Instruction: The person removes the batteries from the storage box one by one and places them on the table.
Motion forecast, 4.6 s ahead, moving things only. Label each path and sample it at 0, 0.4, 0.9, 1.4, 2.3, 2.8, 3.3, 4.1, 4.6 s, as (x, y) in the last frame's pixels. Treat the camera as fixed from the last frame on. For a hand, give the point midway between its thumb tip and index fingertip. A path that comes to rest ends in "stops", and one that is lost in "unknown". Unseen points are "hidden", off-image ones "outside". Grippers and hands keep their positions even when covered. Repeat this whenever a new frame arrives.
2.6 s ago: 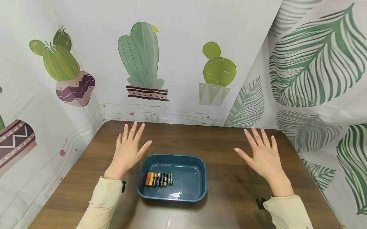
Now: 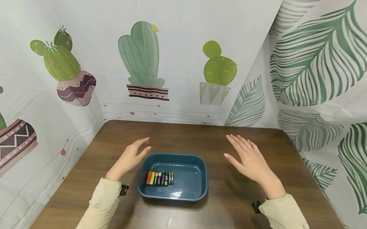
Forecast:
left hand: (150, 144) (150, 148) (151, 151) (150, 153) (150, 157) stops
right hand: (228, 147) (225, 147) (224, 150) (223, 151) (215, 151) (205, 147) (191, 146) (172, 157) (168, 165)

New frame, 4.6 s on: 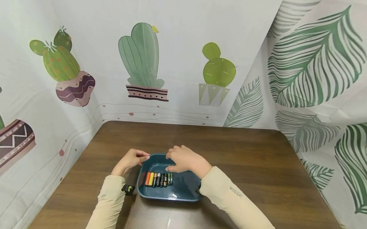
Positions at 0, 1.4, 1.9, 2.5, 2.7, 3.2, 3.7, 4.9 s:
green and black battery: (171, 179) hidden hidden hidden hidden (168, 175) (169, 167) (191, 160)
right hand: (167, 165) (171, 179) (171, 180) (171, 180) (170, 179) (169, 179) (165, 169) (193, 162)

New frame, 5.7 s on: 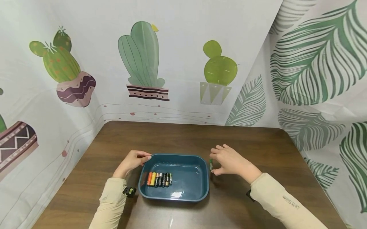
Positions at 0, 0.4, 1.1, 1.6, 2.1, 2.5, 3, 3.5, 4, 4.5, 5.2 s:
right hand: (214, 167) (214, 170) (213, 172) (213, 172) (213, 173) (214, 168) (211, 155) (199, 149) (184, 151) (171, 155) (165, 167)

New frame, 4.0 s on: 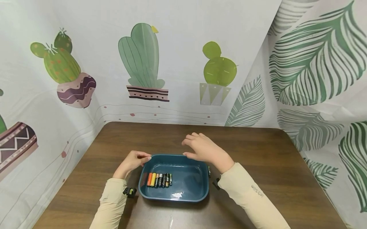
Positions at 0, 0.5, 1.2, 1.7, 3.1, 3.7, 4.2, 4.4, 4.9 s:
green and black battery: (171, 179) (171, 179) (171, 179) (171, 179) hidden hidden (169, 175) (170, 172) (172, 165)
right hand: (184, 151) (171, 155) (165, 168) (169, 175) (170, 180) (170, 180) (168, 177) (167, 172) (170, 165)

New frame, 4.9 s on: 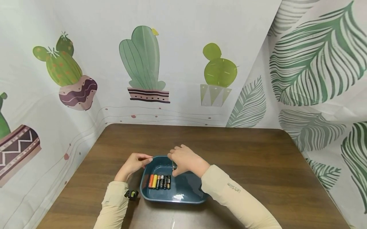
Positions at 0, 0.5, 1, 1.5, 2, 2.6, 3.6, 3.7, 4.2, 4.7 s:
green and black battery: (173, 166) (178, 164) (184, 162) (189, 162) (198, 163) (209, 160) (214, 171) stops
right hand: (171, 167) (177, 165) (184, 163) (190, 163) (199, 164) (210, 162) (216, 170) stops

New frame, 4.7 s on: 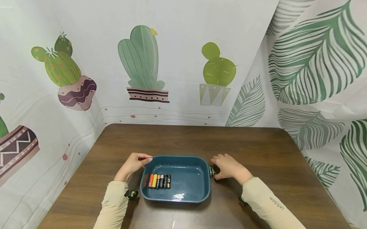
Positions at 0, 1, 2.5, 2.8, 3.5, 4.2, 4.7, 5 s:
right hand: (215, 170) (215, 170) (198, 156) (190, 155) (172, 165) (167, 175) (166, 181) (167, 182)

